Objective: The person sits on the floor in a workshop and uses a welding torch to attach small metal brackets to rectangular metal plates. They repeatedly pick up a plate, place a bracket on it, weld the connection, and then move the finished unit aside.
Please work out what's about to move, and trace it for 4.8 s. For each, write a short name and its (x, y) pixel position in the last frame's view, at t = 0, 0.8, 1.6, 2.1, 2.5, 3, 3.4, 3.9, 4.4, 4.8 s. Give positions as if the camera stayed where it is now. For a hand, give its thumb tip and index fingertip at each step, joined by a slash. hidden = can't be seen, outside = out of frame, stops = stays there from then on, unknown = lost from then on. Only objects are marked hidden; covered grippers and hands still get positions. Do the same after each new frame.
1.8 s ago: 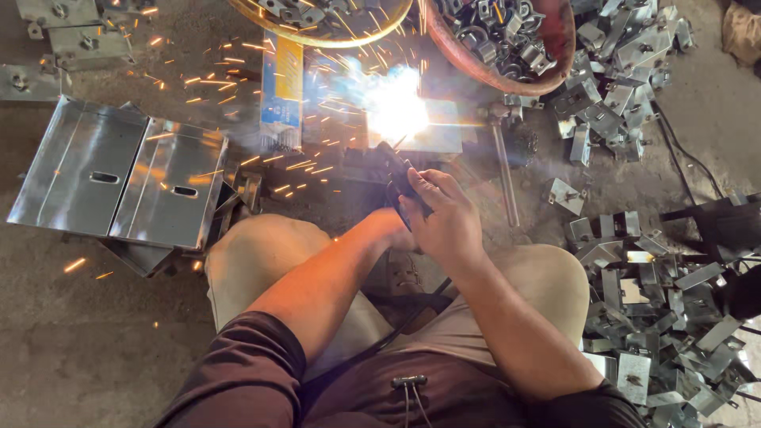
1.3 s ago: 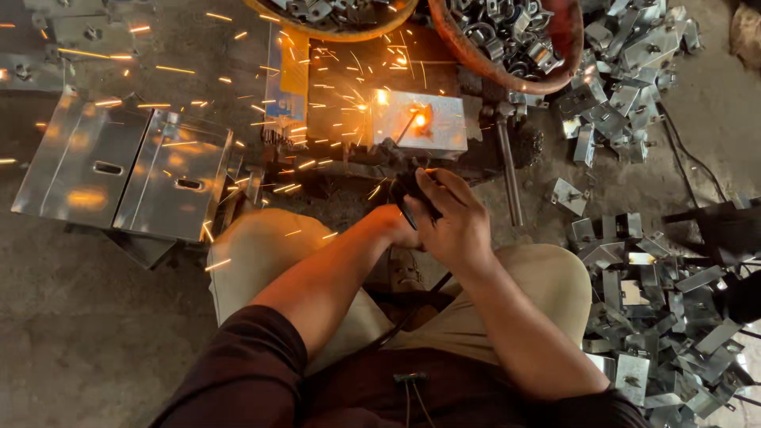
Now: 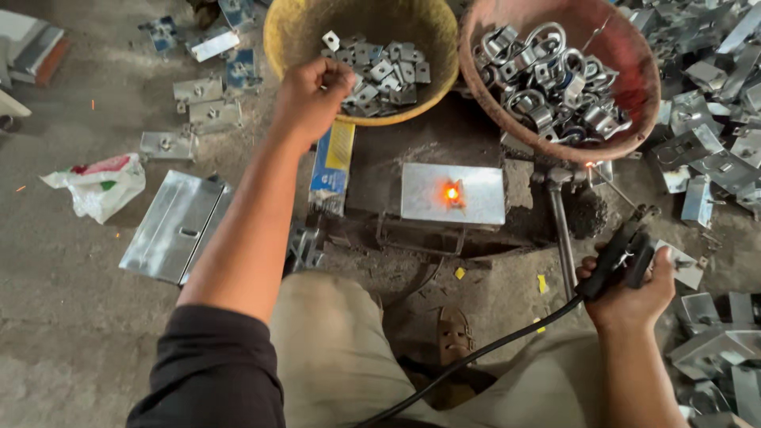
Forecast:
black welding electrode holder: (618, 252) (609, 244) (593, 240) (569, 246) (509, 264) (477, 266) (463, 256) (445, 245) (463, 259) (486, 264)
small metal bracket with hole: hidden hidden (411, 44) (425, 200) (413, 211) (406, 218) stops
left hand: (354, 79)/(351, 80) (355, 52)/(342, 34) (393, 62)/(379, 62) (402, 207)/(401, 209) (400, 206)/(400, 216) (399, 209)/(395, 225) (401, 212)/(396, 222) (396, 212)/(394, 224) (396, 212)/(390, 229) (400, 213)/(395, 226)
right hand: (670, 252)/(619, 238) (647, 240)/(607, 231) (624, 235)/(591, 230) (561, 245)/(577, 223) (469, 281)/(522, 240) (447, 282)/(498, 245) (439, 271)/(462, 238) (438, 267)/(460, 234) (437, 281)/(483, 241) (455, 280)/(490, 241)

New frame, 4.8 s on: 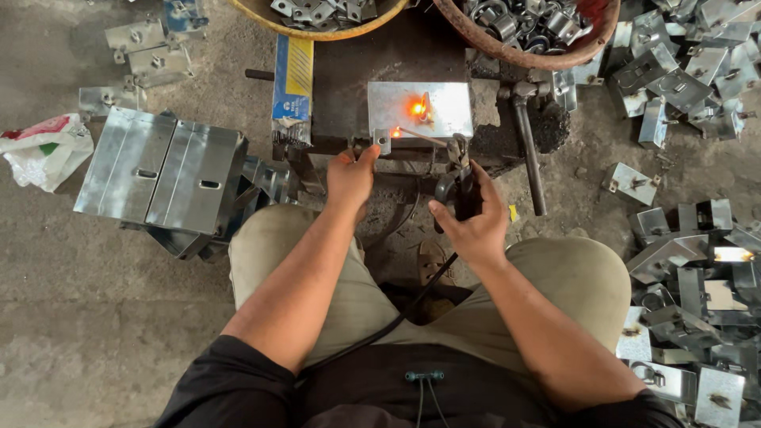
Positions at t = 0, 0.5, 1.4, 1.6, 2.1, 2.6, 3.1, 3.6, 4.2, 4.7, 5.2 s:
black welding electrode holder: (461, 184) (457, 185) (452, 186) (452, 187) (445, 191) (443, 192) (460, 158) (371, 201) (371, 188) (370, 180) (375, 182)
left hand: (376, 148)/(371, 162) (377, 148)/(374, 163) (380, 150)/(378, 159) (377, 153)/(375, 157) (375, 144)/(381, 143) (378, 143)/(380, 142) (370, 145)/(374, 158) (457, 217)/(448, 221) (449, 227)/(441, 226) (440, 230)/(433, 227) (433, 230)/(429, 225)
right hand: (433, 202)/(464, 162) (428, 204)/(459, 165) (427, 205)/(458, 165) (429, 205)/(456, 164) (422, 210)/(451, 168) (414, 214)/(446, 170) (451, 181)/(474, 147) (360, 218)/(357, 196) (359, 208)/(354, 187) (359, 207)/(353, 185) (364, 204)/(360, 181)

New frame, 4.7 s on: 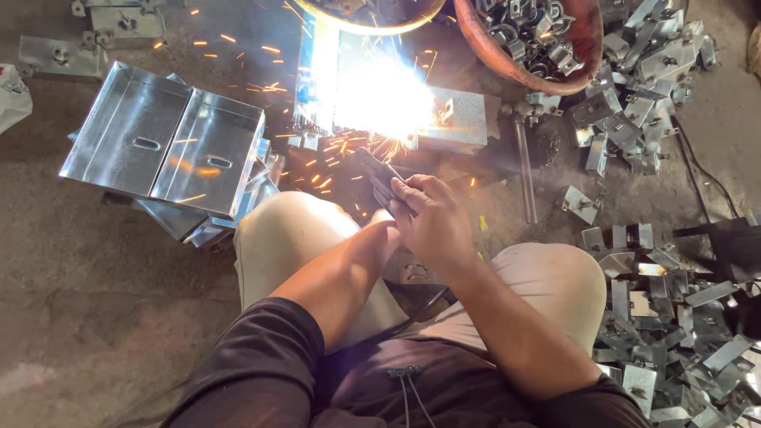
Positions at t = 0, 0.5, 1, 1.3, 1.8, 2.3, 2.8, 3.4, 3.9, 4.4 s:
black welding electrode holder: (383, 178) (386, 181) (385, 183) (392, 177) (592, 192) (563, 188) (557, 176) (510, 161) (535, 157) (519, 154)
rectangular metal box with welded centre: (440, 115) (440, 115) (440, 115) (440, 115) (440, 115) (401, 111) (454, 104) (428, 111) (433, 104) (433, 104)
small metal bracket with hole: (407, 141) (407, 141) (407, 141) (407, 141) (407, 141) (360, 128) (448, 62) (457, 79) (465, 77) (465, 77)
left hand: (430, 236)/(423, 232) (423, 235)/(417, 229) (421, 237)/(417, 229) (421, 237)/(418, 228) (472, 202)/(487, 159) (466, 134)/(469, 113) (458, 154)/(450, 92) (386, 148)/(407, 64) (391, 156)/(379, 156) (394, 194)/(390, 181)
right hand: (394, 202)/(393, 181) (397, 201)/(398, 178) (393, 202)/(395, 177) (405, 195)/(415, 167) (634, 178)/(595, 174) (575, 172)/(566, 166) (548, 174)/(555, 167) (490, 178)/(523, 154) (517, 179)/(548, 155) (504, 162)/(521, 149)

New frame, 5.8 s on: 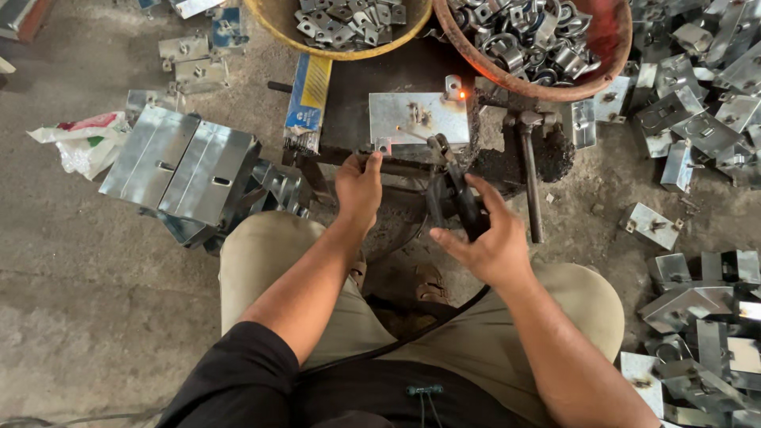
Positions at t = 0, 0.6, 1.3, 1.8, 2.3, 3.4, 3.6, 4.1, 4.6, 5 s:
black welding electrode holder: (457, 194) (447, 199) (447, 197) (446, 196) (441, 201) (474, 178) (424, 189) (371, 208) (361, 204) (361, 200)
small metal bracket with hole: (383, 146) (388, 147) (388, 149) hidden hidden (387, 145) (408, 143) stops
left hand: (378, 152)/(379, 159) (378, 154)/(381, 160) (378, 152)/(382, 162) (377, 158)/(380, 150) (379, 152)/(383, 160) (381, 154)/(386, 152) (416, 188)/(412, 189) (382, 228)/(378, 211) (373, 226)/(369, 200) (375, 223)/(371, 195)
right hand: (434, 234)/(471, 177) (428, 235)/(461, 180) (433, 226)/(461, 180) (434, 223)/(457, 179) (424, 235)/(455, 184) (476, 210)/(481, 156) (438, 229)/(443, 175) (368, 245)/(357, 210) (360, 235)/(353, 205) (367, 234)/(358, 204)

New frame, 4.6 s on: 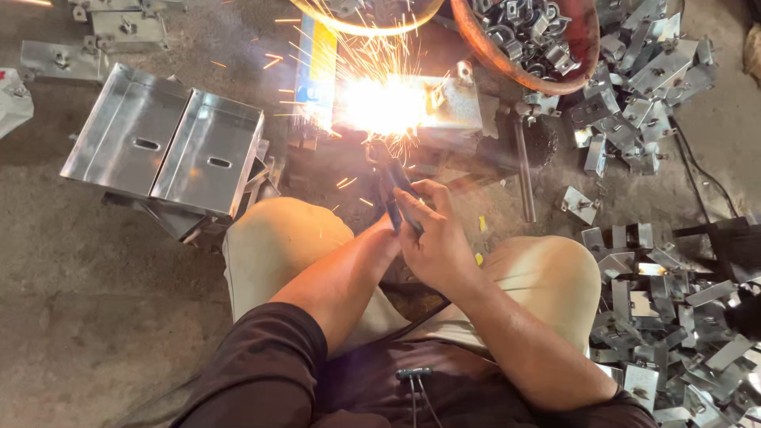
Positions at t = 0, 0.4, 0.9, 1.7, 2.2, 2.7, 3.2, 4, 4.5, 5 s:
black welding electrode holder: (396, 190) (393, 187) (395, 186) (397, 185) (398, 184) (423, 177) (580, 198) (586, 195) (581, 197) (582, 201)
small metal bracket with hole: (465, 71) (465, 71) (465, 71) (465, 71) (465, 71) (465, 71) (465, 71) (465, 71) (442, 47) hidden
left hand: (400, 213)/(395, 185) (403, 211)/(397, 181) (405, 211)/(400, 184) (415, 218)/(412, 201) (421, 230)/(419, 219) (424, 234)/(422, 226) (372, 54)/(363, 43) (363, 93)/(364, 117) (381, 119)/(381, 117) (441, 67)/(433, 76)
right hand: (403, 223)/(397, 191) (409, 222)/(401, 190) (412, 223)/(404, 190) (412, 225)/(402, 190) (410, 223)/(402, 189) (441, 198)/(448, 175) (576, 201)/(566, 191) (573, 205)/(563, 194) (569, 208)/(560, 196) (570, 211)/(558, 199)

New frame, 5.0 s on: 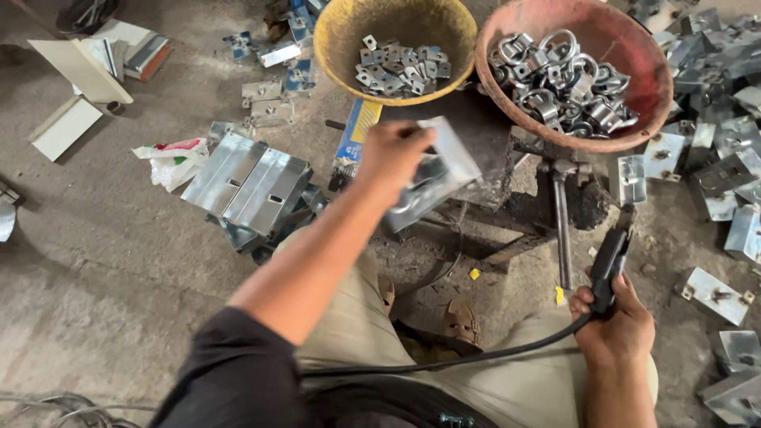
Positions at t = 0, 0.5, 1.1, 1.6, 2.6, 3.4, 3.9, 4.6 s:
black welding electrode holder: (610, 262) (585, 274) (588, 281) (691, 374) hidden (655, 409) stops
rectangular metal box with welded centre: (430, 172) (257, 15) hidden hidden hidden hidden hidden hidden
open metal box with oval slot: (268, 191) (268, 191) (274, 193) (378, 191) (448, 218) (439, 199) (458, 188) (458, 188)
left hand: (432, 135)/(430, 143) outside/(227, 21) (304, 222)/(287, 211) (344, 171)/(348, 183) (405, 211)/(421, 209) (455, 224)/(441, 220) (487, 187)/(464, 184) (596, 101)/(561, 81)
right hand: (621, 277)/(608, 262) (600, 283)/(592, 268) (628, 284)/(584, 276) (726, 381)/(688, 360) (612, 252)/(617, 235) (508, 251)/(517, 231) (494, 258)/(501, 234) (500, 251)/(508, 226)

